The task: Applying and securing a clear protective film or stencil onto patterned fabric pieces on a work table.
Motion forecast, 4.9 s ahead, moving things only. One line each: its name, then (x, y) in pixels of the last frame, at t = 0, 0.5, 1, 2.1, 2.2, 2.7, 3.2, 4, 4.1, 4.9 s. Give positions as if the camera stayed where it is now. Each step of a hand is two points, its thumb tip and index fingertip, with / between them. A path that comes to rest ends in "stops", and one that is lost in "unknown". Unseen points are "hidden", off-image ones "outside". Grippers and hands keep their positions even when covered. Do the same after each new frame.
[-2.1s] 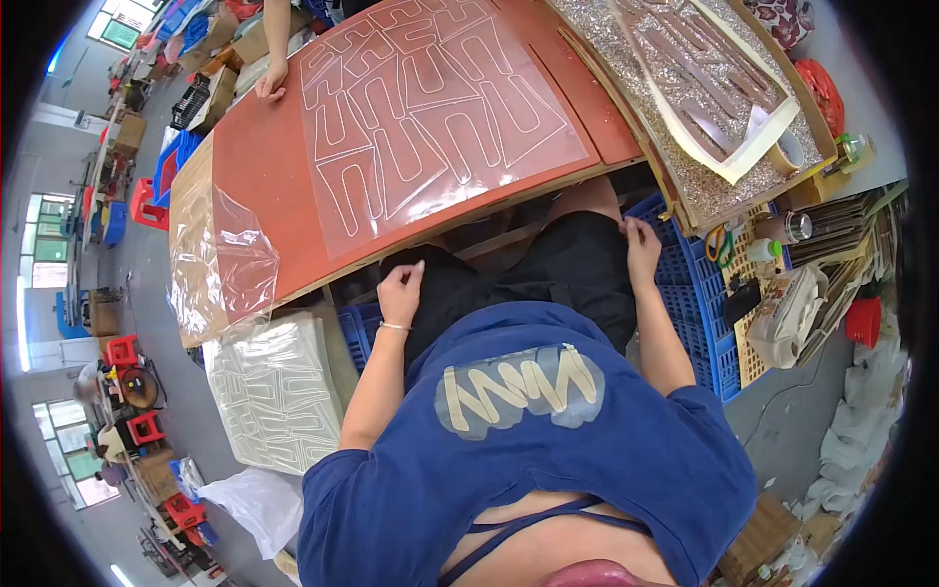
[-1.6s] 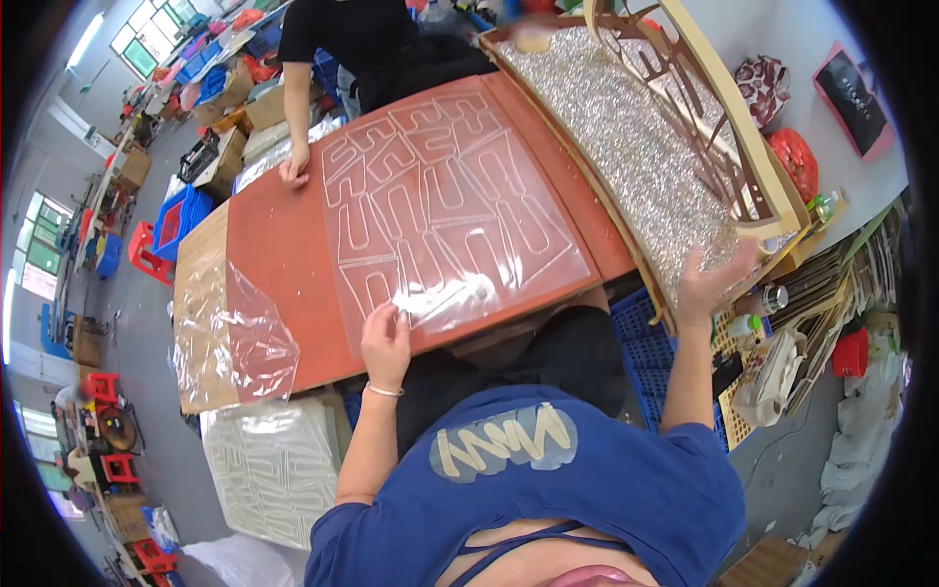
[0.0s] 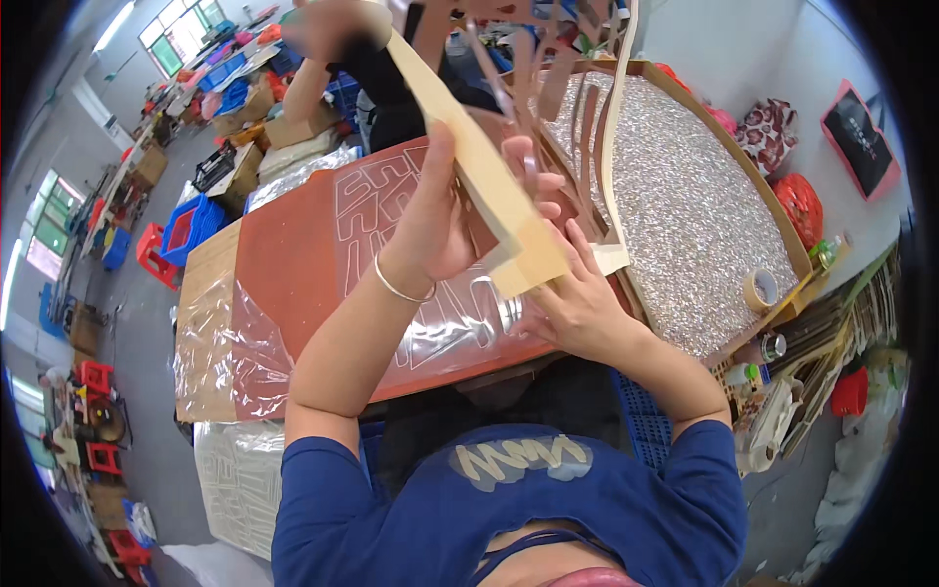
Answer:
brown cut-out stencil sheet with masking tape border: (528, 103) (340, 180) (317, 267) (436, 267) (440, 271) (436, 278) (437, 278) (438, 276) (439, 275) (443, 269)
left hand: (451, 127)/(532, 150) (239, 224)/(294, 225) (179, 286)/(169, 273) (327, 349)/(341, 338) (333, 352)/(343, 344) (329, 347)/(334, 345) (333, 349)/(336, 353) (337, 351)/(337, 356) stops
right hand: (530, 309)/(519, 264) (573, 282)/(558, 291) (464, 372)/(442, 365) (600, 286)/(593, 276) (599, 289)/(595, 277) (595, 299)/(593, 284) (595, 303)/(590, 294) stops

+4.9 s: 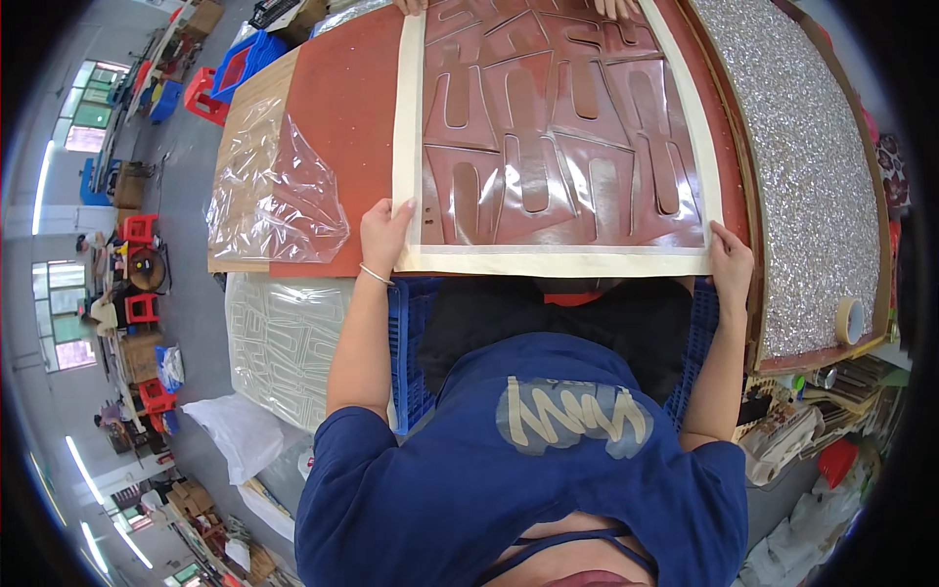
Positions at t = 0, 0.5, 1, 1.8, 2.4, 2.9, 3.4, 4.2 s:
brown cut-out stencil sheet with masking tape border: (555, 129) (550, 124) (545, 126) (530, 117) (548, 118) (555, 113) stops
left hand: (412, 201)/(411, 209) (415, 200)/(413, 208) (417, 199)/(412, 207) (414, 201)/(408, 211) (480, 160)/(439, 125) (478, 169)/(440, 130) (456, 163)/(429, 135) (456, 162)/(432, 135)
right hand: (719, 237)/(714, 227) (723, 235)/(723, 217) (535, 236)/(538, 164) (477, 245)/(475, 186) (474, 243)/(475, 182) (575, 102)/(610, 60) (664, 54)/(657, 67) (611, 67)/(643, 35)

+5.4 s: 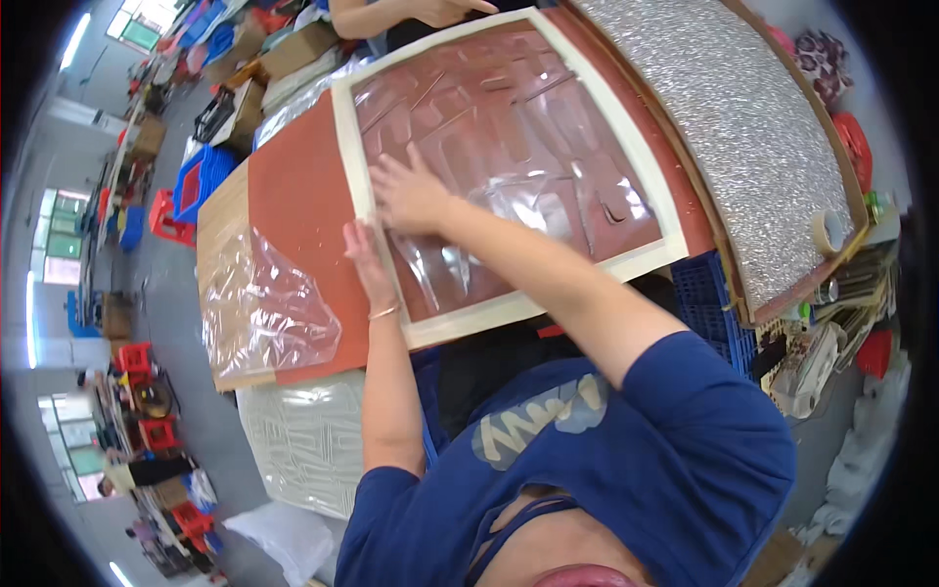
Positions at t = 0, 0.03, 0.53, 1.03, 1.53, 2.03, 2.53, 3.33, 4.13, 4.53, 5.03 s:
brown cut-out stencil sheet with masking tape border: (496, 164) (496, 164) (496, 164) (495, 163) (488, 157) (515, 168) (609, 141) (737, 98) (727, 103) stops
clear plastic film with outline patterns: (496, 167) (496, 167) (496, 167) (496, 167) (496, 167) (513, 167) (593, 137) (735, 98) (726, 104) stops
roll of beige masking tape: (827, 232) (827, 232) (827, 232) (827, 232) (827, 232) (827, 232) (827, 232) (827, 232) (783, 168) (818, 165) (816, 157)
right hand: (394, 229)/(385, 188) (389, 231)/(378, 190) (586, 221)/(593, 166) (553, 160)/(565, 109) (460, 205)/(466, 154) (469, 342)/(453, 282) (638, 288)/(632, 262) (812, 173)/(814, 178) (777, 179)/(784, 161) (810, 168)/(822, 156) (807, 170)/(819, 151)

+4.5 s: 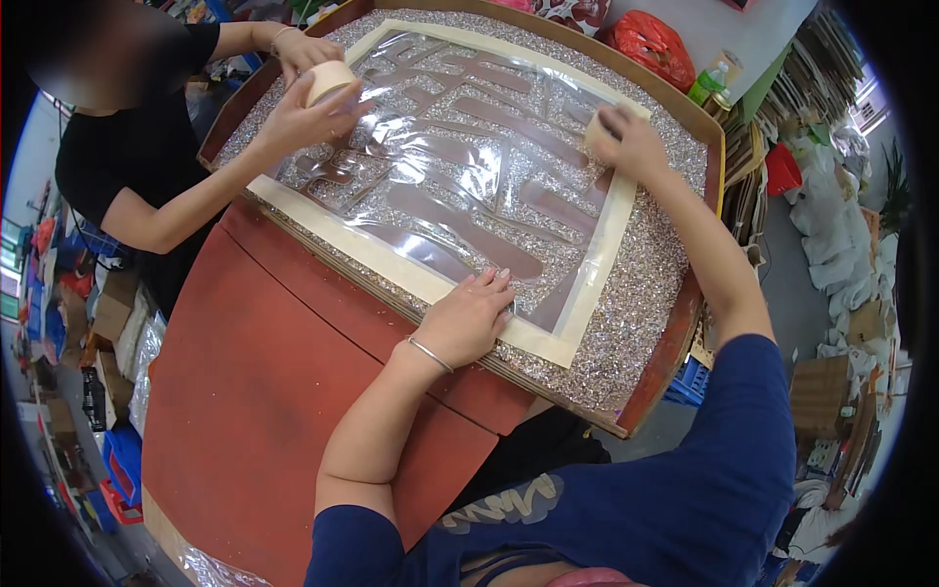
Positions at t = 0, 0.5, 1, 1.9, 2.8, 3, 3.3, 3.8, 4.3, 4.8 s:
roll of beige masking tape: (605, 135) (596, 127) (563, 102) (465, 68) (409, 142) (473, 177) (394, 141) (346, 171) (342, 184) (468, 226)
left hand: (506, 318)/(507, 294) (509, 317)/(507, 287) (508, 322)/(503, 293) (515, 325)/(509, 290) (518, 317)/(512, 288) (517, 319)/(511, 288) (522, 320)/(520, 291) (530, 317)/(526, 287) stops
right hand: (595, 146)/(603, 111) (594, 147)/(596, 111) (552, 108)/(561, 81) (453, 78)/(462, 45) (420, 160)/(403, 119) (485, 197)/(457, 154) (407, 160)/(389, 120) (355, 192)/(330, 153) (362, 199)/(324, 168) (495, 246)/(446, 210)

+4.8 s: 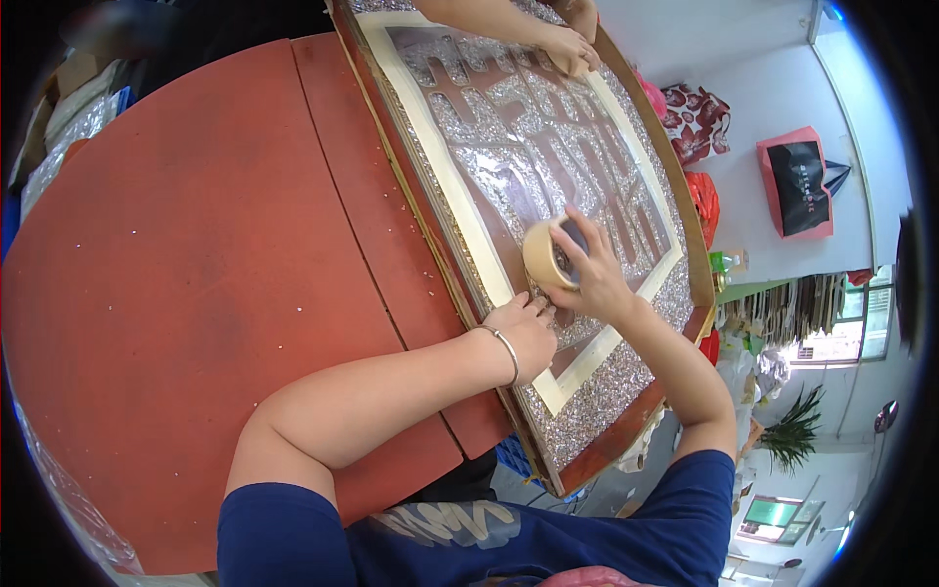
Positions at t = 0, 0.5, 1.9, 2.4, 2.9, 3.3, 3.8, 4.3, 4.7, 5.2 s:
roll of beige masking tape: (553, 254) (543, 235) (562, 203) (539, 218) (646, 269) (645, 255) (629, 201) (662, 244) (646, 202) (624, 207)
left hand: (543, 363)/(540, 332) (537, 355)/(540, 326) (507, 265)/(495, 249) (500, 257)/(490, 239) (503, 258)/(489, 217) (506, 282)/(487, 215) (522, 318)/(531, 292) (518, 317)/(529, 289) stops
right hand: (551, 283)/(552, 228) (539, 261)/(545, 205) (540, 239)/(566, 179) (520, 258)/(549, 199) (622, 283)/(653, 251) (614, 267)/(643, 237) (609, 209)/(636, 185) (639, 245)/(661, 229) (627, 196)/(647, 181) (615, 216)/(639, 192)

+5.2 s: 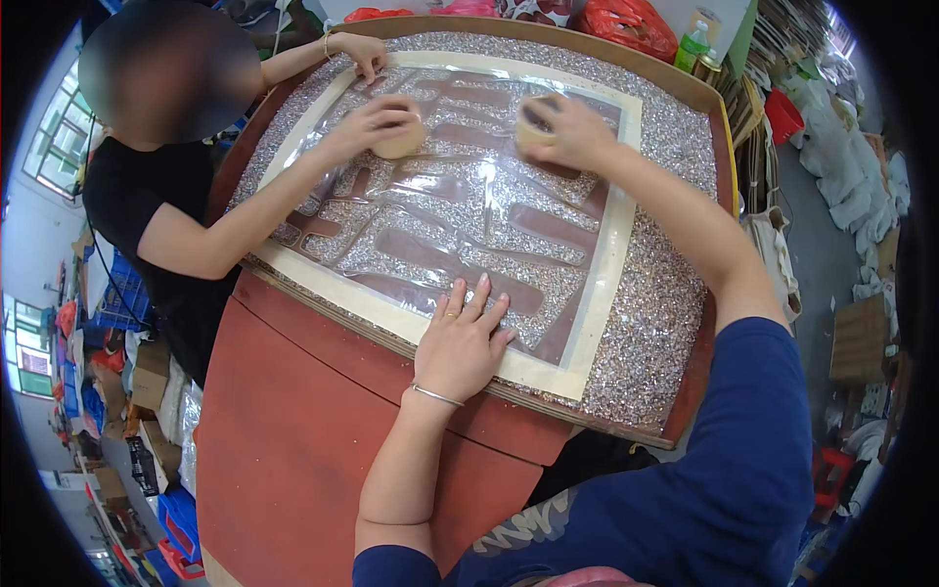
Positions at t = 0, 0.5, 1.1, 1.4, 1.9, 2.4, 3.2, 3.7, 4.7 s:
roll of beige masking tape: (538, 125) (561, 95) (476, 75) (447, 94) (438, 116) (499, 102) (533, 98) (591, 125) (548, 246)
right hand: (539, 141)/(537, 96) (548, 117)/(547, 74) (462, 97)/(463, 62) (433, 123)/(428, 86) (434, 130)/(434, 98) (499, 110)/(506, 79) (514, 117)/(524, 79) (579, 153)/(581, 106) (565, 268)/(524, 218)

